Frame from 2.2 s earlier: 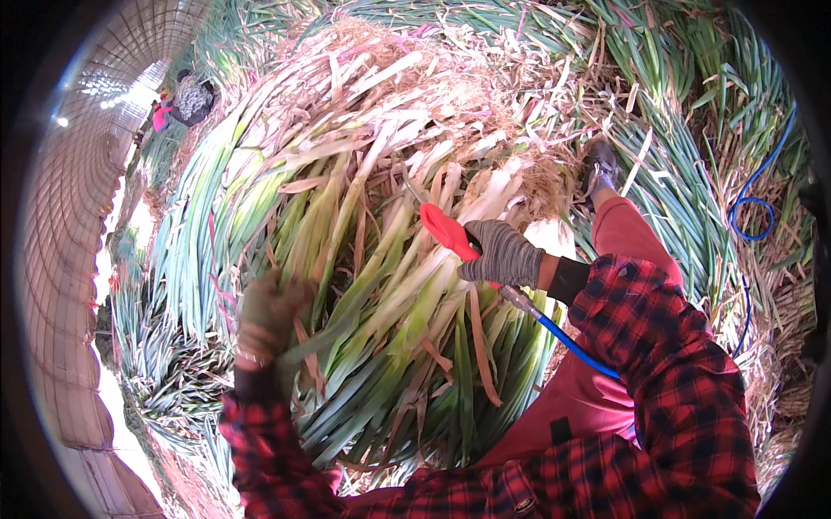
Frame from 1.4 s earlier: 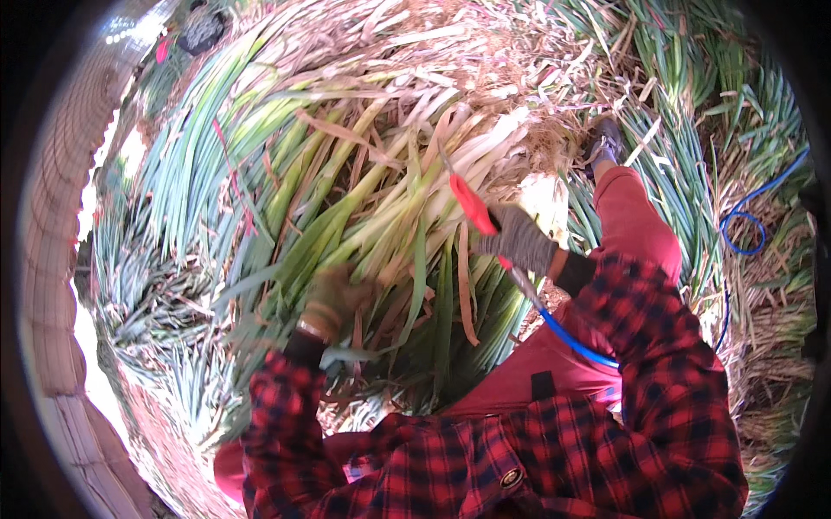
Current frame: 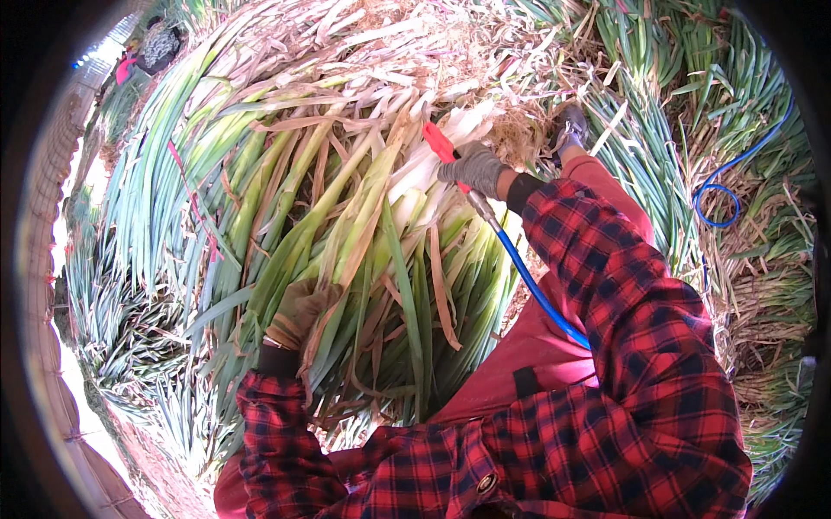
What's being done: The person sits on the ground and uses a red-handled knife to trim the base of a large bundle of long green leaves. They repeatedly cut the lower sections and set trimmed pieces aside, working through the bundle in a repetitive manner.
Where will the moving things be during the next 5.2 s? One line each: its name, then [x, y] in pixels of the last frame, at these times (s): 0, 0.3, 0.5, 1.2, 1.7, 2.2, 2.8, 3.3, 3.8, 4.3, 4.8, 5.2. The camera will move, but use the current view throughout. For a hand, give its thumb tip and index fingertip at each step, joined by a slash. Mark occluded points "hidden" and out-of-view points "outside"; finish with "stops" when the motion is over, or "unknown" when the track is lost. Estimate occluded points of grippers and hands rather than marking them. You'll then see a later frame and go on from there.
red-handled air gun with blue hose: [443, 148] [444, 157] [454, 138] [433, 158] [362, 272] [357, 272] [357, 270] [382, 161] [386, 169] [386, 135] [409, 164] [416, 190]
pale-stemmed leek bunch: [299, 169] [299, 169] [299, 169] [299, 175] [297, 204] [298, 202] [303, 198] [310, 194] [318, 188] [313, 190] [312, 180] [312, 180]
left hand: [334, 290]/[336, 286] [326, 292]/[332, 288] [327, 289]/[321, 290] [279, 232]/[267, 204] [298, 248]/[285, 236] [283, 247]/[275, 253] [289, 245]/[276, 247] [282, 242]/[283, 242] [279, 240]/[286, 241] [282, 244]/[283, 246] [249, 138]/[232, 127] [241, 127]/[231, 103]
right hand: [438, 178]/[454, 178] [439, 190]/[460, 187] [440, 173]/[455, 175] [432, 190]/[448, 183] [388, 296]/[402, 272] [377, 304]/[384, 281] [376, 293]/[382, 270] [385, 193]/[407, 182] [388, 207]/[411, 192] [386, 159]/[406, 156] [414, 196]/[426, 180] [425, 229]/[425, 202]

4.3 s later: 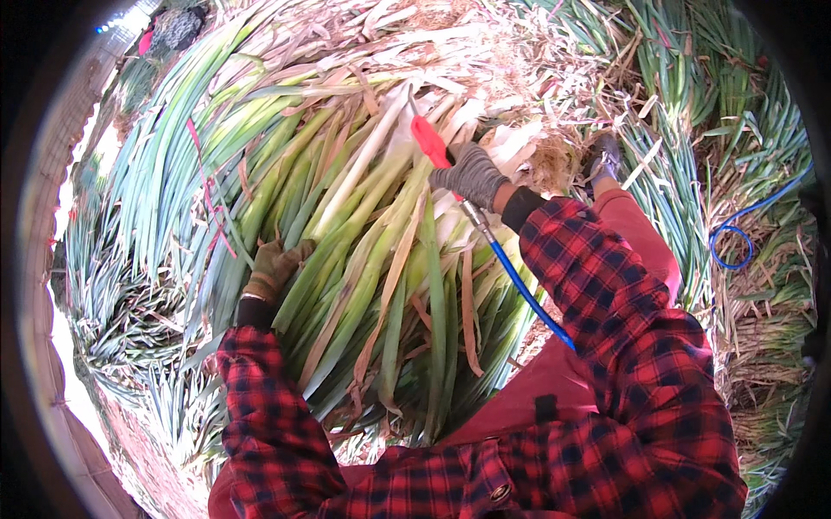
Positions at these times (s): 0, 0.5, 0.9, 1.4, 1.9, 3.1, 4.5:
red-handled air gun with blue hose: [431, 144] [457, 181] [464, 210] [458, 217] [438, 285] [470, 147] [448, 191]
long white-stemmed leek bunch: [305, 91] [305, 91] [311, 89] [331, 94] [373, 188] [378, 180] [366, 204]
left hand: [304, 246]/[303, 247] [280, 128]/[261, 113] [269, 114]/[261, 86] [277, 152]/[272, 123] [353, 275]/[328, 254] [363, 273]/[325, 253] [340, 267]/[330, 267]
right hand: [430, 171]/[449, 169] [461, 217]/[472, 200] [472, 254]/[471, 224] [466, 258]/[477, 234] [457, 317]/[467, 293] [470, 177]/[484, 169] [448, 229]/[465, 216]

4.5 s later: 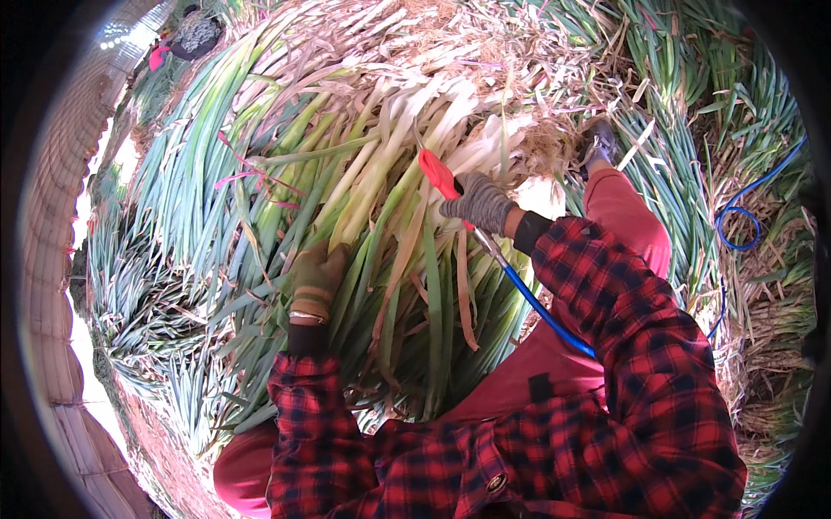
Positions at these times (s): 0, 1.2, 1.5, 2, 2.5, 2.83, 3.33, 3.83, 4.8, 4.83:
red-handled air gun with blue hose: [440, 176] [457, 198] [460, 206] [453, 206] [461, 216] [440, 246] [423, 255] [435, 250] [468, 153] [474, 151]
long white-stemmed leek bunch: [364, 188] [360, 165] [360, 165] [360, 165] hidden hidden hidden hidden hidden hidden
slender leek bunch: hidden [300, 81] [293, 87] [280, 104] [341, 196] [361, 199] [348, 196] [365, 195] [375, 192] [379, 190]
left hand: [344, 245]/[337, 248] [279, 121]/[271, 110] [270, 121]/[261, 96] [249, 159]/[237, 139] [304, 237]/[301, 229] [324, 248]/[314, 236] [322, 246]/[315, 237] [326, 252]/[322, 245] [330, 250]/[327, 238] [331, 247]/[329, 236]
right hand: [440, 210]/[457, 199] [460, 235]/[461, 208] [466, 239]/[466, 211] [459, 244]/[465, 218] [458, 259]/[470, 248] [442, 287]/[450, 267] [435, 295]/[447, 278] [442, 280]/[457, 266] [458, 180]/[471, 183] [457, 184]/[471, 187]

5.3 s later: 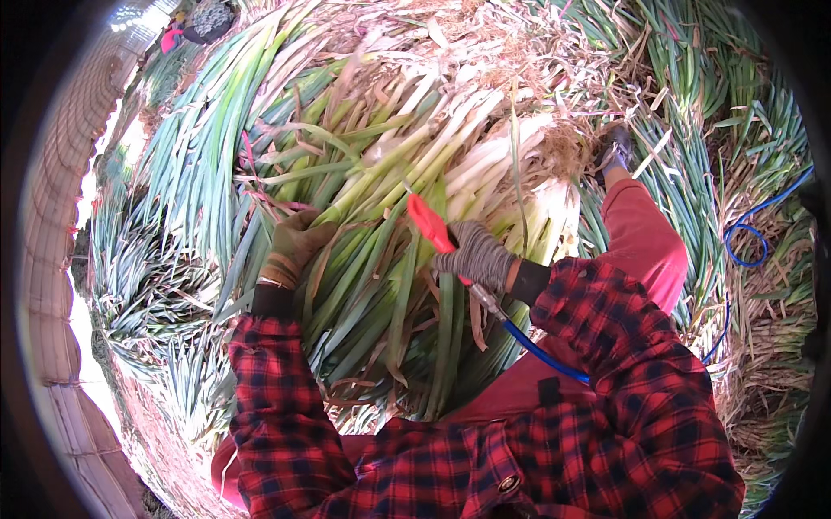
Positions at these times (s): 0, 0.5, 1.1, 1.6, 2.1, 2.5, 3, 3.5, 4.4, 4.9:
red-handled air gun with blue hose: [431, 226] [415, 246] [487, 144] [497, 168] [499, 212] [483, 218] [493, 202] [408, 256] [466, 149] [398, 286]
slender leek bunch: [370, 184] [373, 185] [390, 183] [398, 183] [398, 183] [398, 183] [398, 183] hidden hidden hidden
curved white-stemmed leek: hidden hidden hidden [333, 79] [365, 55] [353, 78] [365, 131] [356, 165] [372, 163] [361, 164]
left hand: [331, 227]/[328, 222] [328, 228]/[324, 222] [332, 232]/[329, 227] [306, 181]/[305, 180] [312, 91]/[305, 69] [316, 109]/[301, 98] [332, 190]/[304, 188] [345, 212]/[320, 208] [333, 217]/[324, 209] [334, 219]/[321, 197]
right hand: [429, 283]/[446, 267] [429, 277]/[448, 264] [472, 175]/[487, 180] [488, 209]/[503, 198] [487, 249]/[492, 228] [487, 256]/[488, 229] [492, 243]/[501, 225] [423, 293]/[430, 270] [451, 178]/[462, 185] [418, 313]/[418, 288]

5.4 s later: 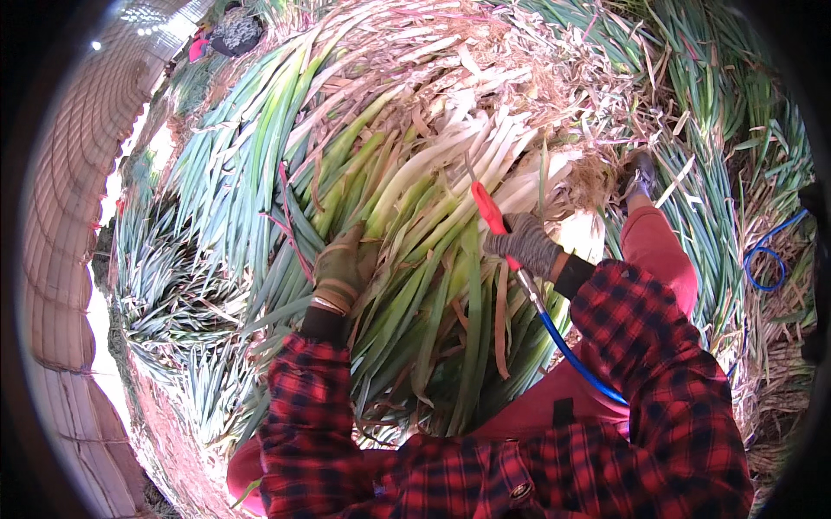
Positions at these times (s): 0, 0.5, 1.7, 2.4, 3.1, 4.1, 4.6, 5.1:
red-handled air gun with blue hose: [490, 211] [502, 191] [439, 259] [489, 158] [500, 151] [478, 180] [487, 197] [483, 205]
thick green leek bunch: [348, 182] [358, 166] [390, 198] [400, 188] [397, 191] [395, 188] [386, 191] [386, 191]
left hand: [374, 250]/[366, 226] [355, 194]/[339, 184] [368, 235]/[353, 219] [373, 233]/[361, 221] [360, 221]/[355, 217] [359, 238]/[352, 220] [335, 168]/[324, 152] [323, 187]/[313, 154]
right hand: [486, 242]/[497, 240] [496, 228]/[508, 225] [451, 304]/[460, 281] [476, 185]/[487, 192] [486, 177]/[497, 183] [471, 211]/[489, 213] [481, 233]/[495, 226] [482, 246]/[495, 233]

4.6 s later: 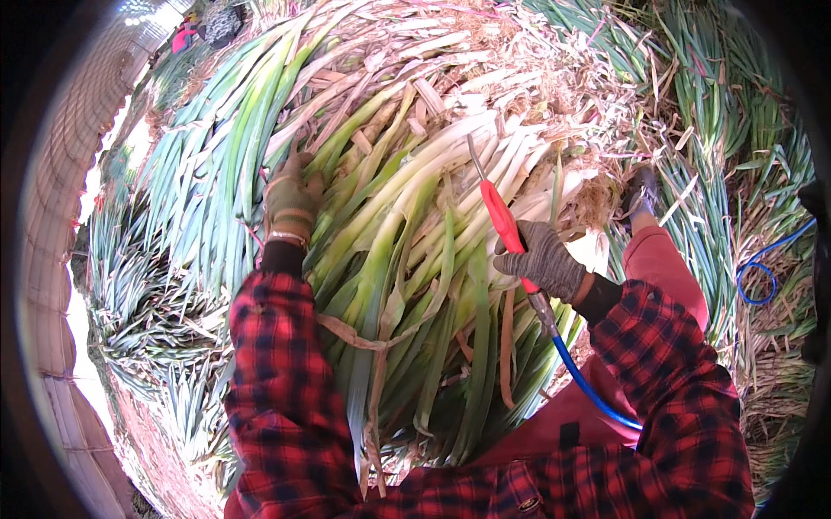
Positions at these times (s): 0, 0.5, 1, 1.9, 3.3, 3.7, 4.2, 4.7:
red-handled air gun with blue hose: [501, 219] [496, 227] [468, 302] [504, 187] [511, 223] [503, 258] [505, 261] [499, 246]
thick yellow-green leek: [338, 143] [345, 144] [395, 211] [413, 205] [398, 198] stops
leafy blue-green leek bunch: [275, 91] [275, 91] [275, 91] [275, 91] [275, 91] [285, 73] [297, 97] [325, 142]
left hand: [325, 177]/[312, 158] [312, 201]/[299, 161] [373, 277]/[352, 261] [377, 279]/[358, 263] [371, 236]/[351, 218] [287, 121]/[259, 97] [283, 183]/[255, 148] [315, 194]/[308, 182]
right hand: [495, 261]/[508, 251] [495, 275]/[507, 258] [478, 353]/[483, 329] [491, 219]/[502, 224] [502, 264]/[510, 252] [502, 306]/[502, 273] [502, 311]/[501, 272] [501, 294]/[507, 268]

